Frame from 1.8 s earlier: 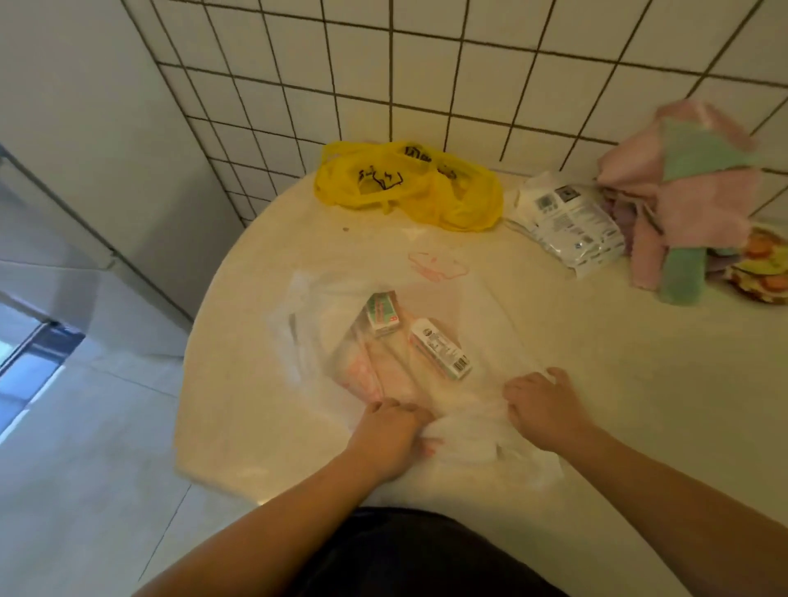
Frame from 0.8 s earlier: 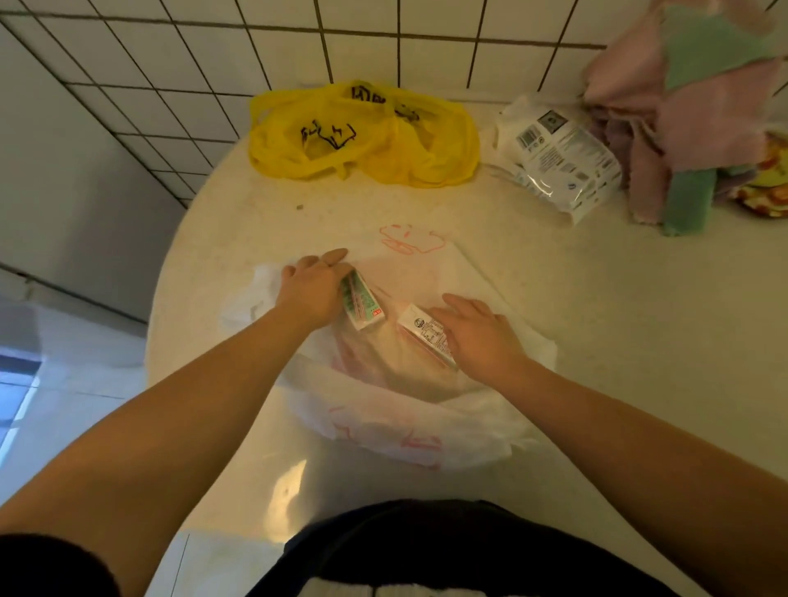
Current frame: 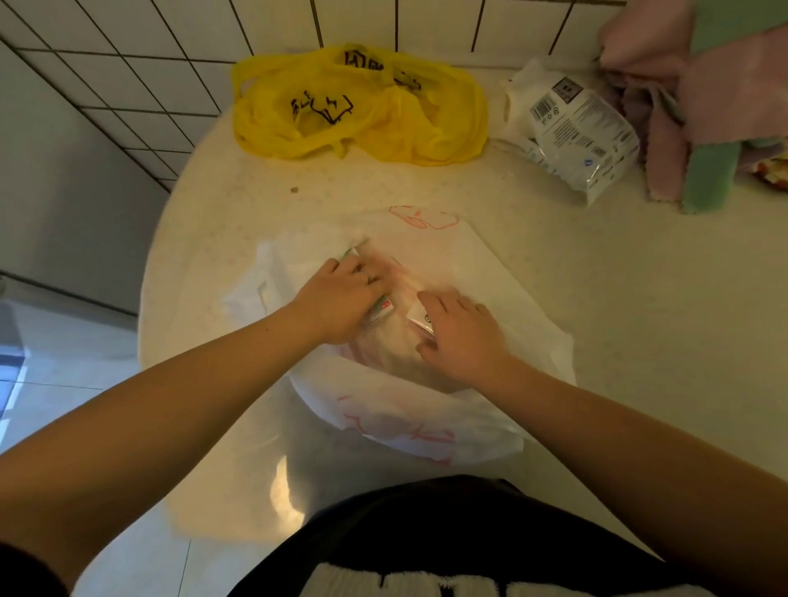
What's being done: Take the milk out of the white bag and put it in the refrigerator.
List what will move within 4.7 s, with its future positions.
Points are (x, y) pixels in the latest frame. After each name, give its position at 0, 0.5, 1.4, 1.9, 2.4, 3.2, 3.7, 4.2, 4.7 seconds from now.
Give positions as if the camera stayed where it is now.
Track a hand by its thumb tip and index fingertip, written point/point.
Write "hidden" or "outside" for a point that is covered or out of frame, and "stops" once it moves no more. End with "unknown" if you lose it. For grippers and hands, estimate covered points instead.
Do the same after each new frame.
green and white milk carton: (367, 286) (371, 286) (278, 514) outside outside outside outside outside hidden
green and white milk carton: (432, 322) (444, 308) (395, 444) outside outside outside outside outside hidden
left hand: (365, 310)/(390, 278) (353, 293)/(379, 265) (238, 570)/(232, 484) outside outside outside outside outside unknown
right hand: (421, 343)/(423, 298) (429, 322)/(450, 306) (406, 422)/(385, 394) outside outside outside outside outside unknown

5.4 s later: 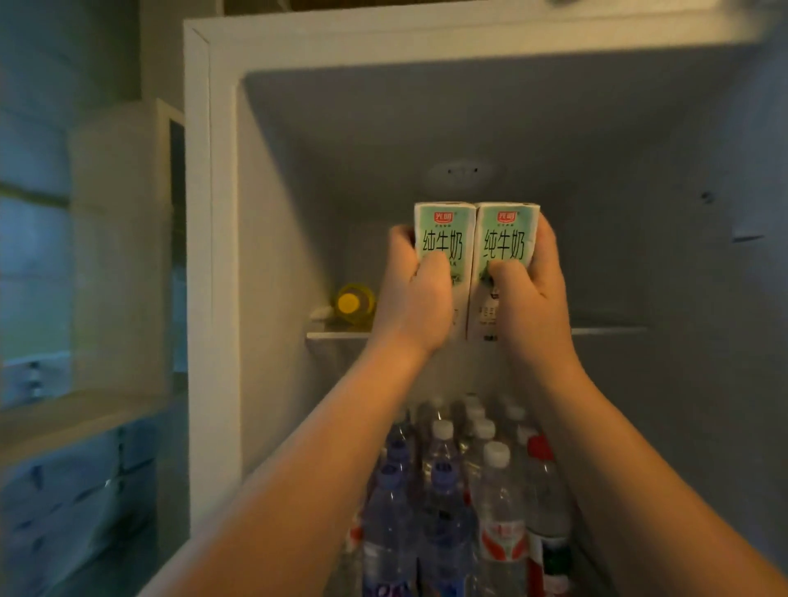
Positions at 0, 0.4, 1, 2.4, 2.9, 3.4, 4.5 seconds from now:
green and white milk carton: (443, 271) (449, 267) (443, 284) (430, 286) (429, 289) (429, 289) hidden
green and white milk carton: (504, 271) (492, 264) (481, 283) (458, 285) (462, 288) (462, 288) hidden
left hand: (438, 256)/(440, 235) (447, 272)/(461, 252) (444, 287)/(438, 256) (436, 293)/(429, 249) (422, 322)/(406, 282) (396, 557)/(371, 433) unknown
right hand: (498, 271)/(499, 217) (486, 254)/(485, 236) (477, 326)/(481, 312) (457, 320)/(461, 313) (442, 324)/(461, 332) (492, 546)/(502, 432) unknown

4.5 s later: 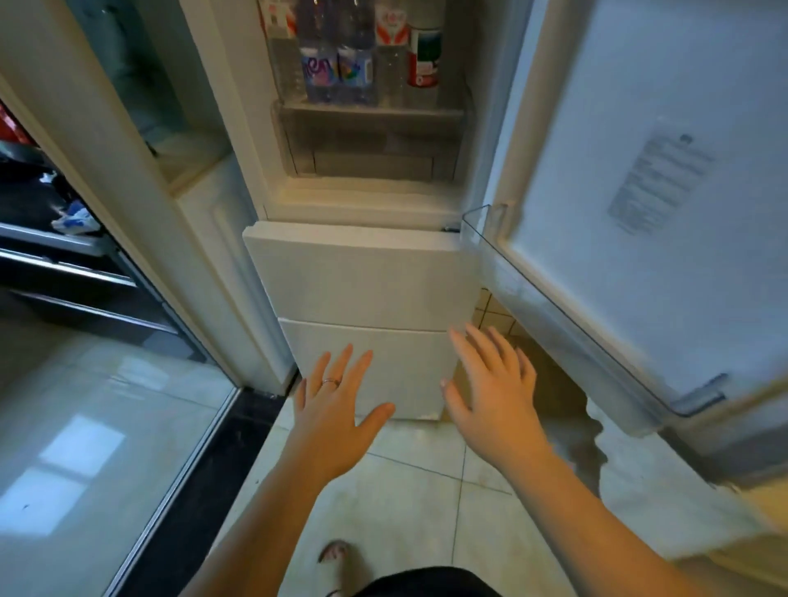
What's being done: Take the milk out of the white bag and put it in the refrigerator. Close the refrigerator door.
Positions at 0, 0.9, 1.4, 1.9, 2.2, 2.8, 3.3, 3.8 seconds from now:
white upper refrigerator door: (653, 209) (653, 209) (635, 249) (490, 279) (432, 242) (362, 174) (343, 142) (362, 144)
left hand: (391, 397)/(367, 343) (764, 572)/(718, 498) (770, 546)/(727, 468) (558, 531)/(533, 489) (414, 498)/(392, 460) (221, 355)/(223, 345) (204, 248)/(207, 244) (247, 192)/(237, 188)
right hand: (442, 375)/(453, 326) outside outside outside/(628, 513) (486, 557)/(468, 491) (268, 379)/(258, 327) (271, 268)/(267, 224) (293, 230)/(282, 195)

